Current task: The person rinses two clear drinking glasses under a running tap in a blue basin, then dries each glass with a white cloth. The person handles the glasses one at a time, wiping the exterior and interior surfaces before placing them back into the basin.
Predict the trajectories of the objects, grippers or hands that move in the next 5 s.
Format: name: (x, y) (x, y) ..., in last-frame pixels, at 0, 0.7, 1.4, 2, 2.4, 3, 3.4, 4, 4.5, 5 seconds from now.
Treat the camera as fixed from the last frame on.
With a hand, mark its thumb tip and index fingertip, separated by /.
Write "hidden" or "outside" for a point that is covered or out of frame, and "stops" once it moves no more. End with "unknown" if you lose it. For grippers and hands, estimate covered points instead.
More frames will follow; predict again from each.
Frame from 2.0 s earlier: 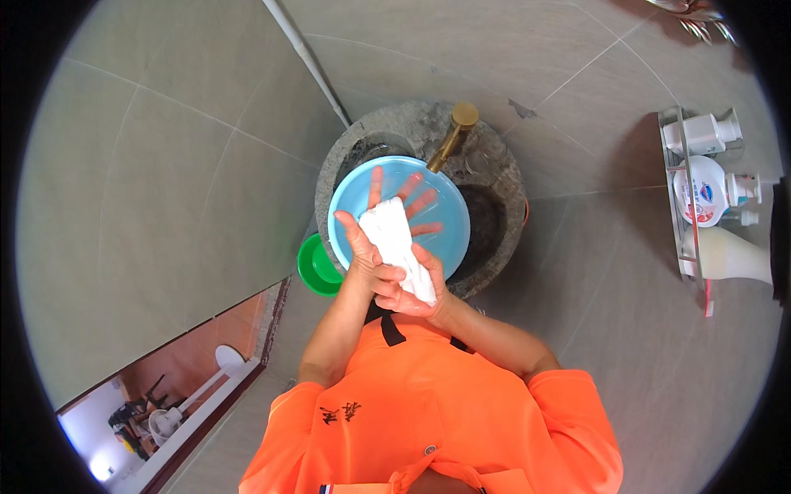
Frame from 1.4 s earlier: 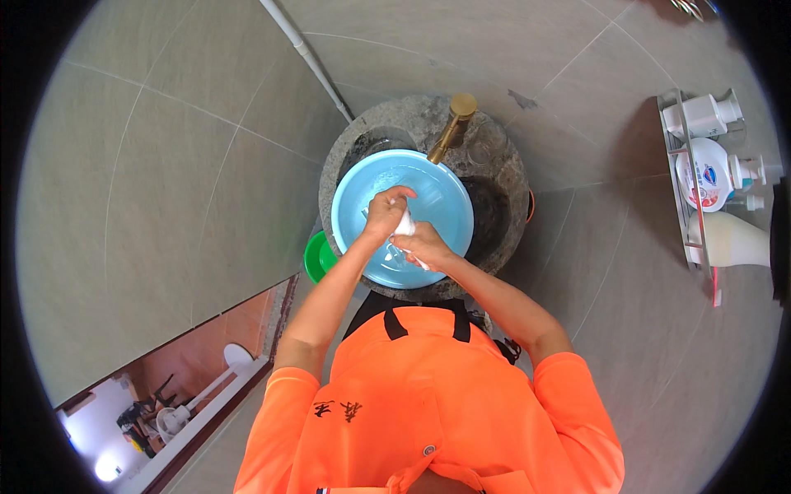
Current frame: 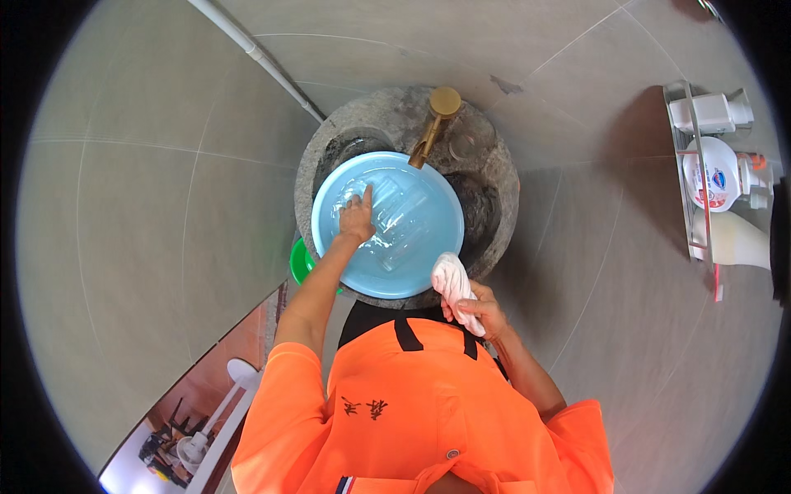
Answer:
white cloth: (456, 291) (455, 281) (443, 256) (406, 241) (382, 243) (401, 247) (400, 253) (409, 253) (395, 256) (405, 273)
clear drinking glass: (377, 200) (367, 200) (366, 235) (374, 257) (374, 248) (374, 246) (372, 243) (366, 261) (366, 259) (367, 280)
left hand: (369, 228)/(366, 186) (352, 236)/(344, 200) (342, 260)/(343, 226) (380, 238)/(381, 242) (368, 231)/(381, 236) (380, 244)/(376, 233) (380, 243)/(366, 225) (347, 289)/(343, 251) (340, 289)/(352, 244) (357, 316)/(372, 277)
right hand: (459, 302)/(446, 288) (460, 290)/(443, 266) (455, 249)/(436, 243) (405, 239)/(399, 235) (390, 261)/(403, 231) (405, 232)/(394, 238) (402, 243)/(390, 242) (407, 246)/(398, 243) (411, 266)/(399, 240) (419, 284)/(413, 250)

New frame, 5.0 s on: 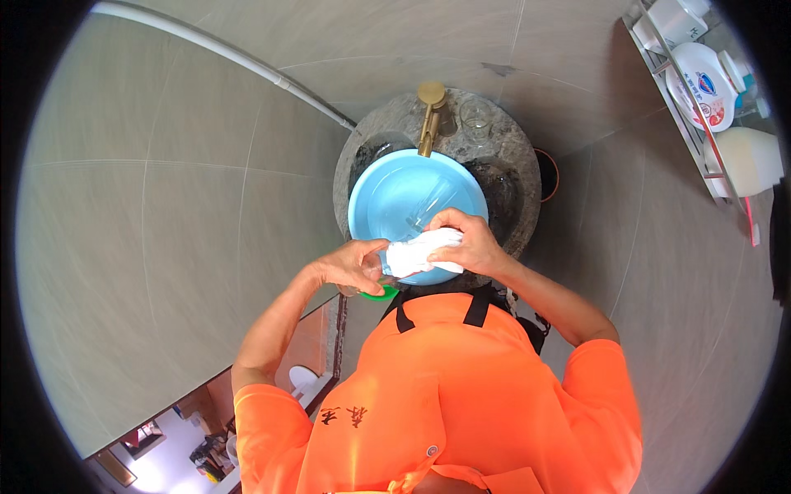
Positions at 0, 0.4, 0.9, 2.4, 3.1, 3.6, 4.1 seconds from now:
white cloth: (421, 252) (420, 265) (457, 259) (423, 246) (433, 239) (474, 241) (474, 239)
clear drinking glass: (388, 261) (393, 267) (406, 259) (390, 246) (400, 252) (393, 255) (386, 252)
left hand: (379, 294)/(395, 260) (385, 301)/(401, 267) (389, 273)/(400, 238) (402, 244)/(397, 227) (405, 253)/(411, 234) (390, 254)/(406, 231) (376, 249)/(398, 224)
right hand: (435, 262)/(427, 230) (442, 277)/(423, 253) (469, 251)/(458, 263) (424, 240)/(425, 233) (431, 239)/(430, 230) (476, 239)/(468, 227) (476, 241)/(472, 232)

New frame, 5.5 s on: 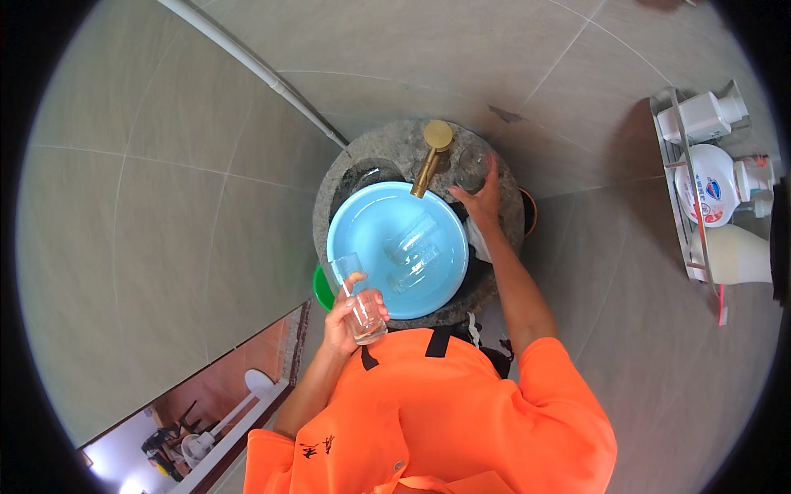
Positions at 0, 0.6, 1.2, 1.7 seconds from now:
clear drinking glass: (357, 299) (348, 299) (374, 322) (365, 327)
clear drinking glass: (472, 169) (483, 201) (410, 319) (378, 329)
left hand: (350, 298)/(365, 274) (343, 296)/(355, 275) (364, 298)/(389, 309) (359, 303)/(381, 317)
right hand: (452, 187)/(489, 155) (475, 211)/(492, 186) (445, 288)/(428, 317) (439, 296)/(407, 323)

